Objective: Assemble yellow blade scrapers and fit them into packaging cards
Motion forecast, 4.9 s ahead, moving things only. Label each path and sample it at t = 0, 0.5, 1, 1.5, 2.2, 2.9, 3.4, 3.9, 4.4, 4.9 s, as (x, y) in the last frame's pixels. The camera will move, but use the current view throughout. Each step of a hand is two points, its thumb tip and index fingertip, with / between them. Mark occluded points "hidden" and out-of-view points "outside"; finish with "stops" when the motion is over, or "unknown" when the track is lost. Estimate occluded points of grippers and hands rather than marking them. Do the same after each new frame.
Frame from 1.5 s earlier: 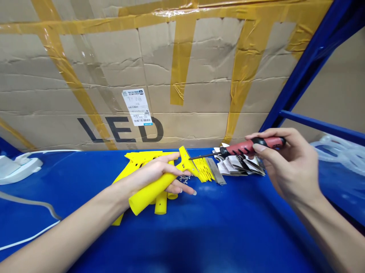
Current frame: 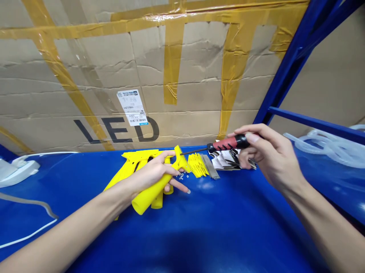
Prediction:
red and black screwdriver: (227, 144) (227, 143) (227, 146) (228, 145) (226, 146) (226, 144) (228, 145) (243, 141) (221, 158) (228, 157)
yellow scraper handle: (160, 184) (159, 182) (159, 183) (159, 182) (158, 182) (158, 182) (159, 179) (169, 165) (173, 164) (168, 154)
yellow clamp plate: (182, 159) (182, 158) (182, 159) (181, 157) (180, 157) (180, 157) (182, 156) (187, 153) (193, 159) (212, 160)
steel scraper blade: hidden hidden hidden hidden hidden hidden hidden (189, 149) (199, 157) (218, 160)
left hand: (181, 172)/(178, 154) (180, 171)/(175, 150) (181, 173)/(177, 150) (180, 170)/(175, 146) (178, 170)/(175, 149) (178, 169)/(176, 151) (179, 166)/(177, 150) (175, 168)/(187, 157) (167, 172)/(191, 167) (165, 160)/(183, 155)
right hand: (238, 138)/(236, 133) (233, 141)/(236, 130) (232, 141)/(237, 131) (233, 144)/(240, 129) (233, 141)/(236, 135) (231, 143)/(239, 129) (229, 141)/(238, 134) (247, 131)/(260, 133) (216, 157)/(217, 150) (207, 156)/(223, 163)

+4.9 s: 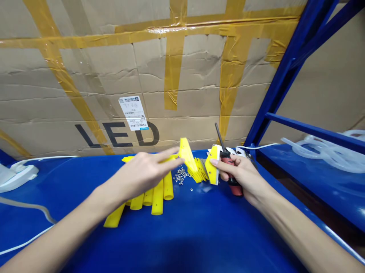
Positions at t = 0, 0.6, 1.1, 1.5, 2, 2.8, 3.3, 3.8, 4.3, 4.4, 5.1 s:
red and black screwdriver: (228, 163) (225, 165) (224, 165) (224, 167) (231, 165) (221, 162) (218, 169) (248, 153) (236, 157) (226, 161) (207, 177)
yellow scraper handle: (169, 159) (151, 184) (153, 187) (150, 191) stops
yellow clamp plate: (212, 166) (210, 167) (210, 167) (209, 168) (212, 164) (201, 164) (198, 164) (200, 166) hidden hidden hidden
steel scraper blade: (218, 166) (215, 167) (215, 168) (215, 168) (219, 164) (211, 169) (208, 170) (212, 171) (212, 171) (212, 171) hidden
left hand: (165, 165)/(183, 161) (160, 158)/(155, 153) (164, 166)/(151, 162) (184, 157)/(177, 157) (211, 165)/(206, 155) (200, 163)/(203, 159) (203, 164)/(205, 164) (208, 163)/(210, 163) (197, 164)/(199, 161) (190, 167)/(193, 162) (173, 175)/(171, 176)
right hand: (207, 161)/(223, 169) (206, 163)/(221, 169) (206, 162)/(221, 169) (205, 164)/(220, 171) (213, 161)/(218, 162) (213, 165)/(223, 170) (212, 173)/(218, 175) (240, 155)/(239, 152) (229, 160)/(227, 157) (218, 165)/(217, 160) (196, 175)/(200, 160)

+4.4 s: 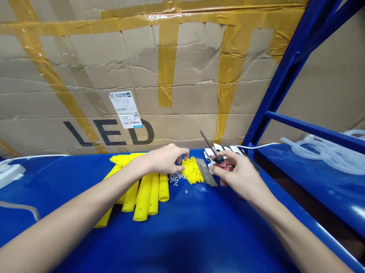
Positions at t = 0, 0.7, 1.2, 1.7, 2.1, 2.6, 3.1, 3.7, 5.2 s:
red and black screwdriver: (222, 162) (206, 178) (193, 181) (192, 187) (176, 202) (184, 200) (189, 203) (193, 199) (193, 199)
left hand: (184, 168)/(187, 163) (166, 176)/(164, 178) (157, 174)/(156, 175) (139, 192)/(147, 173) (140, 208)/(147, 185) (143, 207)/(149, 183) (142, 201)/(148, 180) (137, 201)/(143, 192) (140, 202)/(149, 180)
right hand: (213, 167)/(213, 161) (189, 177)/(194, 161) (182, 187)/(180, 165) (174, 178)/(177, 163) (161, 186)/(161, 180) (165, 188)/(163, 180) (181, 209)/(170, 206) (182, 183)/(199, 200) (181, 185)/(195, 199)

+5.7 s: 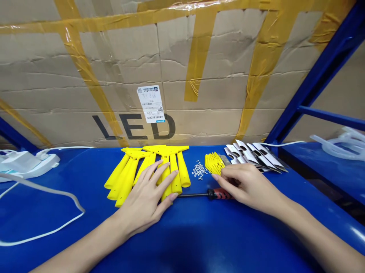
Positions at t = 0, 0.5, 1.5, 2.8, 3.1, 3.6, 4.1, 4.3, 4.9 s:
yellow scraper handle: (165, 172) (165, 172) (168, 173) (199, 153) (200, 154) (199, 158) (195, 158) (194, 160) (199, 162)
steel scraper blade: hidden hidden hidden (230, 164) (230, 165) (233, 165) (244, 158) (235, 159) (225, 167)
left hand: (174, 193)/(178, 173) (175, 196)/(177, 175) (175, 156)/(169, 149) (205, 156)/(204, 148) (206, 158)/(205, 151) (207, 164)/(205, 156) (201, 163)/(201, 155) (199, 166)/(199, 157) (204, 168)/(207, 161)
right hand: (215, 177)/(229, 192) (212, 177)/(228, 190) (225, 169)/(240, 181) (236, 169)/(234, 165) (235, 171)/(232, 166) (242, 166)/(233, 160) (238, 156)/(250, 160) (230, 159)/(236, 160) (219, 168)/(227, 162)

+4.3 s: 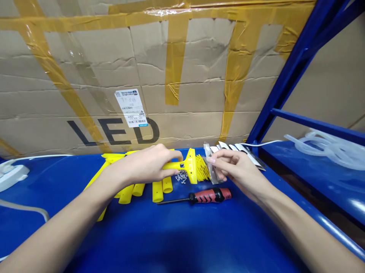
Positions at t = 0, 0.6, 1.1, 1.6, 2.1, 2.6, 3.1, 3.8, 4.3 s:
yellow scraper handle: (173, 165) (176, 167) (177, 170) (176, 167) (155, 160) (157, 164) (161, 166) (163, 168) (164, 169)
yellow clamp plate: hidden hidden hidden hidden hidden (204, 166) (207, 161) (209, 161) (192, 170)
steel scraper blade: (211, 163) (202, 171) (203, 172) (201, 169) (176, 159) (177, 165) (181, 168) (183, 170) (185, 171)
left hand: (178, 171)/(180, 161) (182, 173)/(187, 165) (182, 176)/(187, 168) (181, 172)/(185, 163) (159, 162)/(162, 155) (160, 168)/(165, 157) (163, 170)/(167, 161) (163, 173)/(167, 166) (167, 174)/(169, 168)
right hand: (206, 163)/(213, 163) (195, 173)/(205, 165) (197, 171)/(202, 169) (203, 157)/(207, 145) (207, 167)/(203, 166) (209, 164)/(203, 160) (213, 161)/(206, 152) (204, 159)/(216, 159) (186, 170)/(192, 155)

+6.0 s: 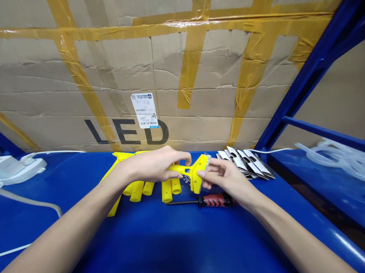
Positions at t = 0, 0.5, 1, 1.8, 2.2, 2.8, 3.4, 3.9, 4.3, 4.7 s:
yellow scraper handle: (179, 169) (180, 169) (177, 168) (169, 166) (152, 164) (158, 167) (162, 169) (159, 168) (161, 169) (166, 175)
yellow clamp plate: (198, 173) (198, 173) (196, 173) (185, 170) (165, 169) (170, 175) (174, 178) (172, 175) (173, 177) (179, 185)
steel scraper blade: (205, 174) (204, 174) (202, 174) (192, 171) (170, 172) (175, 176) (179, 179) (177, 177) (178, 179) (184, 190)
left hand: (183, 176)/(188, 168) (197, 174)/(184, 176) (196, 175)/(178, 175) (184, 170)/(171, 171) (163, 171)/(150, 171) (168, 174)/(156, 174) (174, 178)/(159, 177) (171, 176)/(157, 174) (173, 177)/(159, 177) (181, 182)/(164, 182)
right hand: (195, 175)/(197, 171) (194, 175)/(202, 175) (196, 175)/(203, 180) (190, 174)/(194, 174) (199, 184)/(196, 186) (194, 184)/(191, 185) (197, 180)/(194, 181) (192, 183)/(188, 185) (193, 185)/(189, 185) (192, 170)/(194, 178)

